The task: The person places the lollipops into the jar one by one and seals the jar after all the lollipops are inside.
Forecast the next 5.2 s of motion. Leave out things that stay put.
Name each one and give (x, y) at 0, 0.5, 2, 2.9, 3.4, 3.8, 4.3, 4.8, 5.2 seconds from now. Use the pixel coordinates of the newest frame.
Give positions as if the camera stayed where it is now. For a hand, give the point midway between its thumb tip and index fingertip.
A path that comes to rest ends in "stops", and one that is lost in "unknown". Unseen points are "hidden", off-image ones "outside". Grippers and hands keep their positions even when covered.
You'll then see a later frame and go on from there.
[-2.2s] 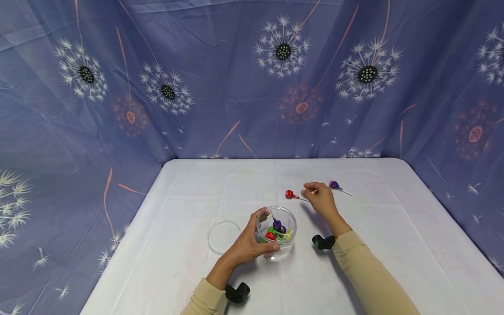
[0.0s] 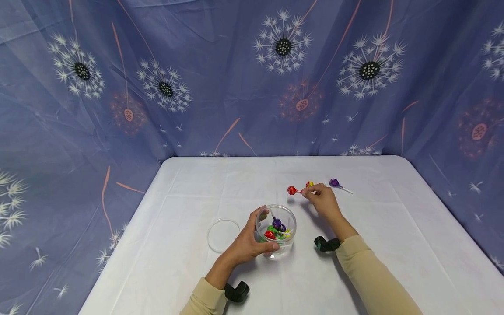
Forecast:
red lollipop: (294, 190) (288, 188) (266, 222) (264, 229) stops
right hand: (308, 192) (303, 189) (274, 217) (275, 214) (308, 185) (326, 180) (327, 186) (327, 190) (326, 192)

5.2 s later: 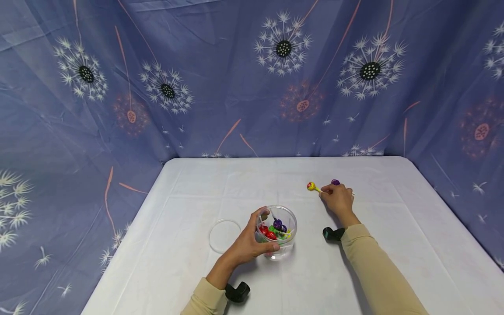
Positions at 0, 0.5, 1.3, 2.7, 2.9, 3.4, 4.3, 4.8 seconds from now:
yellow lollipop: (313, 186) (313, 187) (309, 185) (283, 214) (279, 222) (279, 234) stops
right hand: (327, 192) (328, 193) (324, 187) (295, 208) (290, 215) (284, 228) (287, 219) (312, 188)

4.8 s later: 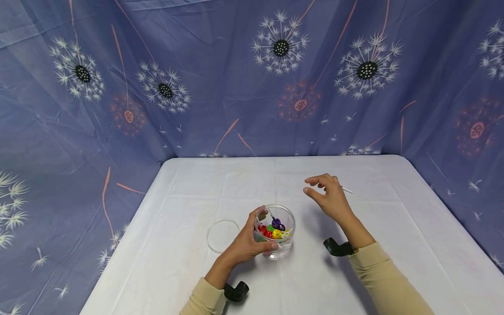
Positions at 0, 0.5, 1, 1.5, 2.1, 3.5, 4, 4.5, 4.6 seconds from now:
purple lollipop: (333, 182) (333, 182) (333, 182) (333, 182) (333, 182) (310, 177) (287, 193) (271, 211) (270, 214)
right hand: (310, 187) (335, 177) (349, 183) (347, 187) (349, 189) (326, 179) (305, 191) (286, 208) (283, 210)

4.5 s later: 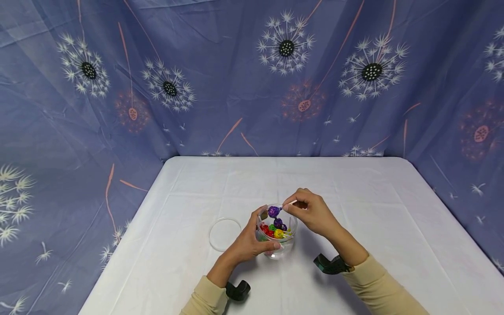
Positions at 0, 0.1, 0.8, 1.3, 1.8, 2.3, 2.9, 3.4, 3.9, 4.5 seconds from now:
purple lollipop: (274, 211) (272, 213) (273, 225) stops
left hand: (278, 225) (278, 225) (278, 225) (278, 225) (278, 225) (277, 225) (276, 224) (246, 223) (229, 231) (228, 233)
right hand: (288, 208) (286, 210) (280, 220) (281, 217) (295, 216) (294, 227) (289, 226) stops

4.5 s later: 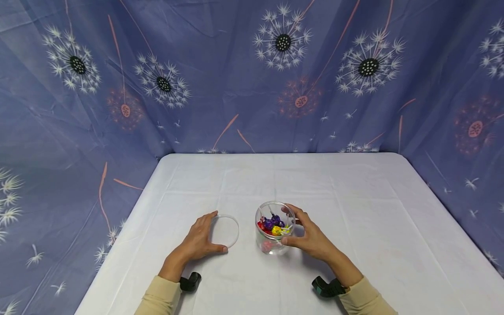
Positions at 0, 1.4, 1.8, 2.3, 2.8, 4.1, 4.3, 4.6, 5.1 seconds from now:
clear round jar lid: (223, 233) (232, 224) (236, 221) (236, 217) (239, 211) (277, 217) stops
left hand: (226, 231) (235, 223) (239, 222) (239, 214) (245, 206) (284, 214) (278, 214) (269, 219) (268, 220)

